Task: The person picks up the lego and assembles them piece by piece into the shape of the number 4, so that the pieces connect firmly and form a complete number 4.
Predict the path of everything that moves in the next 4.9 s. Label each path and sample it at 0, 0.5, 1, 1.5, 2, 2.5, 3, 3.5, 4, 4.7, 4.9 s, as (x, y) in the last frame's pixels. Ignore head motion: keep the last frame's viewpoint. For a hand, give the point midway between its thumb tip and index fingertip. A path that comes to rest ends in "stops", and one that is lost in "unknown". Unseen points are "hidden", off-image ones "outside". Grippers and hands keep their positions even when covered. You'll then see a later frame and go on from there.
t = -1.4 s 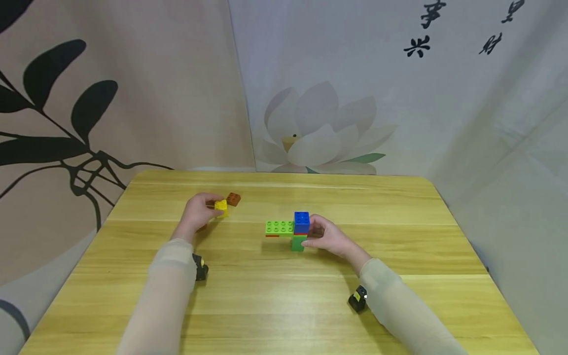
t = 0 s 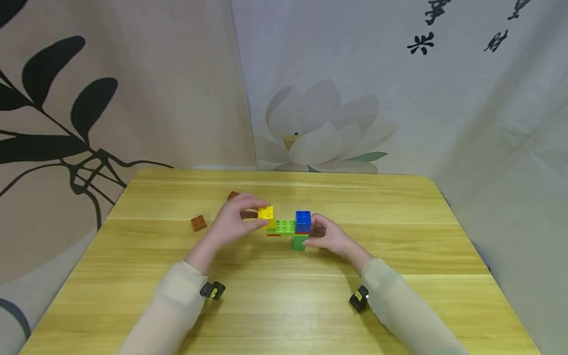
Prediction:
left hand: (264, 214) (270, 218) (271, 218) (272, 216) (272, 217) (272, 217) (271, 220) (273, 217) stops

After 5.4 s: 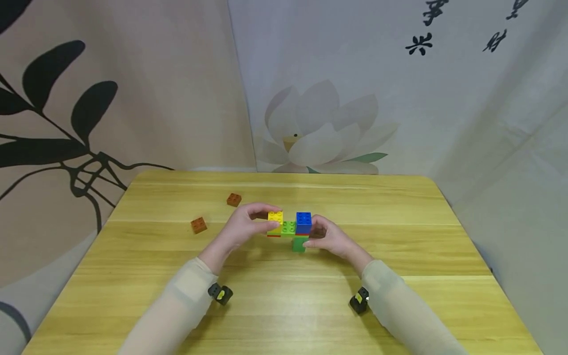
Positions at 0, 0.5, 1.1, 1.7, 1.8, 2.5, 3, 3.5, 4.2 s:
left hand: (275, 217) (272, 214) (271, 216) (272, 214) (271, 214) (240, 208) (209, 204) (198, 213) (198, 223)

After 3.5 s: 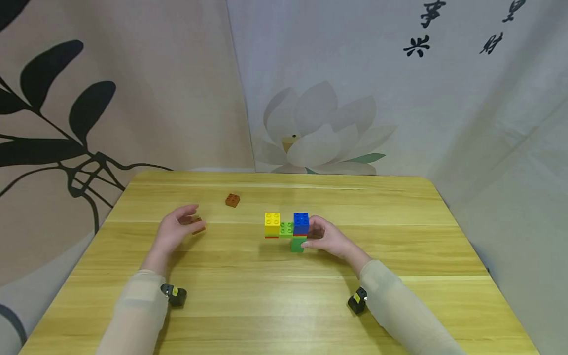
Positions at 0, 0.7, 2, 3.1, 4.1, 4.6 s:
brown lego brick: (198, 225) (197, 225) (202, 227) (260, 205) (303, 212) (303, 214)
left hand: (196, 213) (196, 224) (200, 226) (256, 203) (299, 213) (299, 214)

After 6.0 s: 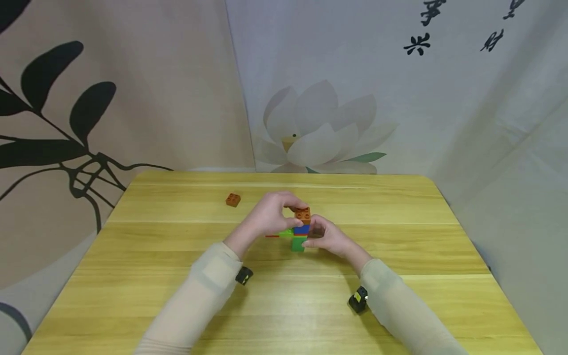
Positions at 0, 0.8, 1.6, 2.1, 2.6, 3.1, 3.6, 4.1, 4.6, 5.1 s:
brown lego brick: (233, 199) (233, 199) (233, 199) (233, 199) (233, 200) (234, 204) (232, 209) (233, 211) (245, 205) (263, 205)
left hand: (300, 216) (299, 214) (253, 194) (233, 193) (230, 198) (233, 205) (231, 208) (232, 210) (243, 203) (261, 203)

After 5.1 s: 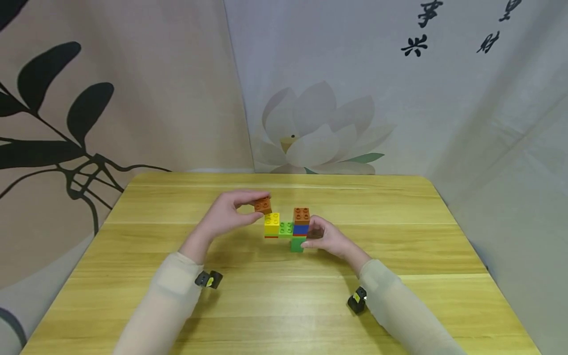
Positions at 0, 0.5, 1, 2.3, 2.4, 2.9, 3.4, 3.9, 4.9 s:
yellow lego brick: (272, 224) (272, 228) (272, 229) (273, 229) (273, 229) (273, 228) (274, 228) (274, 228) (275, 212)
brown lego brick: (301, 216) (302, 216) (301, 216) (301, 216) (302, 216) (301, 216) (301, 215) (302, 215) (303, 198)
brown lego brick: (263, 206) (271, 215) (272, 217) (272, 217) (273, 217) (272, 217) (273, 217) (274, 217) (274, 198)
left hand: (260, 204) (270, 214) (271, 216) (272, 220) (272, 219) (272, 218) (272, 219) (274, 219) (267, 205)

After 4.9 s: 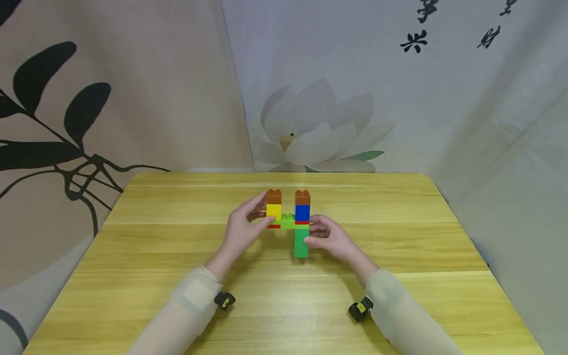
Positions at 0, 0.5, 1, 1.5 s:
left hand: (266, 204) (267, 208) (268, 214) (270, 219)

